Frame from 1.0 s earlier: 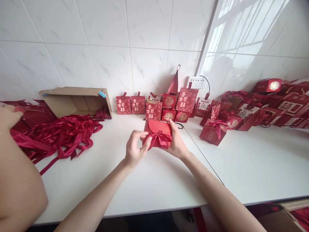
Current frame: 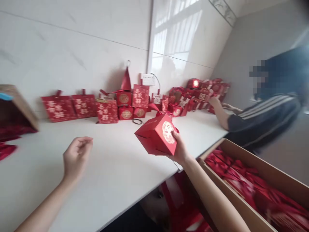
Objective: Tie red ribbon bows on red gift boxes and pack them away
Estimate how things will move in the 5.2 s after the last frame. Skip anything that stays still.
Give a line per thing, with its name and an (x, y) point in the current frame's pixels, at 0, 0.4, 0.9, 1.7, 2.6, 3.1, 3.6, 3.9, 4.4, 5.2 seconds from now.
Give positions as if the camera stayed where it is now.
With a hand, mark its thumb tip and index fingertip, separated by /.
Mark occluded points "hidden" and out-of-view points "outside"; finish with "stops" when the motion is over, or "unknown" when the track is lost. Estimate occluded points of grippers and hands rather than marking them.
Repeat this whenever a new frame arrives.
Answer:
red gift box with round gold emblem and bow: (157, 135) (167, 155) (121, 143) (126, 145) (123, 145) (127, 150) (129, 147) (127, 150) (129, 138) (128, 144)
left hand: (96, 142)/(94, 140) (164, 154)/(152, 135) (120, 142)/(110, 131) (120, 144)/(116, 134) (111, 137)/(111, 129) (112, 150)/(117, 131) (120, 155)/(118, 132) (112, 138)/(118, 135) (123, 155)/(113, 129) (124, 159)/(115, 130)
right hand: (168, 132)/(161, 133) (181, 149)/(167, 151) unknown

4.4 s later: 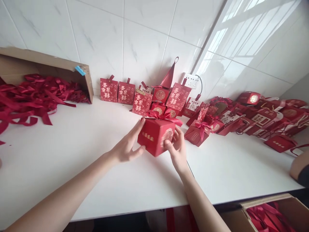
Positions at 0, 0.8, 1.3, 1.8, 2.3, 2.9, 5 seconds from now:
red gift box with round gold emblem and bow: (157, 135) (154, 140) (156, 139) (153, 140) (156, 141) (159, 141) outside
left hand: (147, 149)/(144, 119) (145, 153)/(146, 121) (147, 133)/(142, 133) (146, 133)/(143, 138) (146, 136)/(145, 143) (140, 130)/(145, 129) unknown
right hand: (166, 140)/(169, 127) (151, 156)/(169, 125) (164, 154)/(166, 126) (163, 144)/(164, 143) (169, 137)/(170, 146) (171, 133)/(162, 132) outside

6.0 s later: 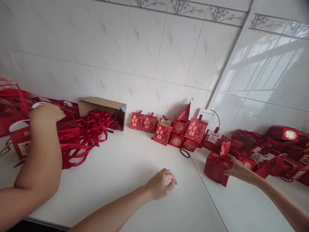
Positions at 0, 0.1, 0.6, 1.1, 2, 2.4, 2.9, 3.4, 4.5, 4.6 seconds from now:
small red gift box with gold lettering and bow: (211, 166) (208, 165) (162, 155) (166, 158) (169, 155) (169, 155) (170, 153) (167, 156) (166, 158) (168, 155)
left hand: (173, 182)/(182, 186) (172, 177)/(178, 172) (159, 151)/(153, 144) (163, 162)/(159, 143) (163, 157)/(161, 163) (165, 165)/(161, 169) (164, 154)/(159, 159) (164, 157)/(158, 153) (159, 152)/(155, 158) (159, 153)/(156, 158)

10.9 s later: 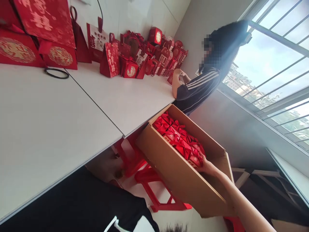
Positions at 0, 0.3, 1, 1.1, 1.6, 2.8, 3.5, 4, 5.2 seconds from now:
red floral tapered gift box with ribbon tab: (111, 60) (111, 60) (105, 60) (106, 60) (99, 64) hidden hidden hidden outside
right hand: (197, 170)/(195, 153) (178, 127)/(177, 118) (96, 65)/(104, 66) (96, 64)/(104, 64) (110, 62)/(106, 63) outside outside outside outside

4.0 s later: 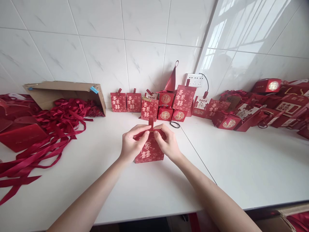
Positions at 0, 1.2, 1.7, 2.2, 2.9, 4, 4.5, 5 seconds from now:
red floral tapered gift box with ribbon tab: (149, 146) (168, 134) (152, 130) (153, 131) (159, 132) (161, 135) (162, 133) (158, 136)
left hand: (149, 132)/(152, 128) (157, 147)/(147, 128) (147, 131)/(140, 122) (148, 134)/(142, 125) (160, 154)/(154, 133) (159, 156)/(153, 132) (160, 156)/(152, 130) (86, 147)/(96, 143)
right hand: (155, 131)/(153, 133) (180, 117)/(178, 116) (157, 131)/(153, 132) (158, 128)/(154, 130) (170, 123)/(171, 112) (172, 127)/(170, 116) (172, 124)/(176, 113) (183, 123)/(185, 133)

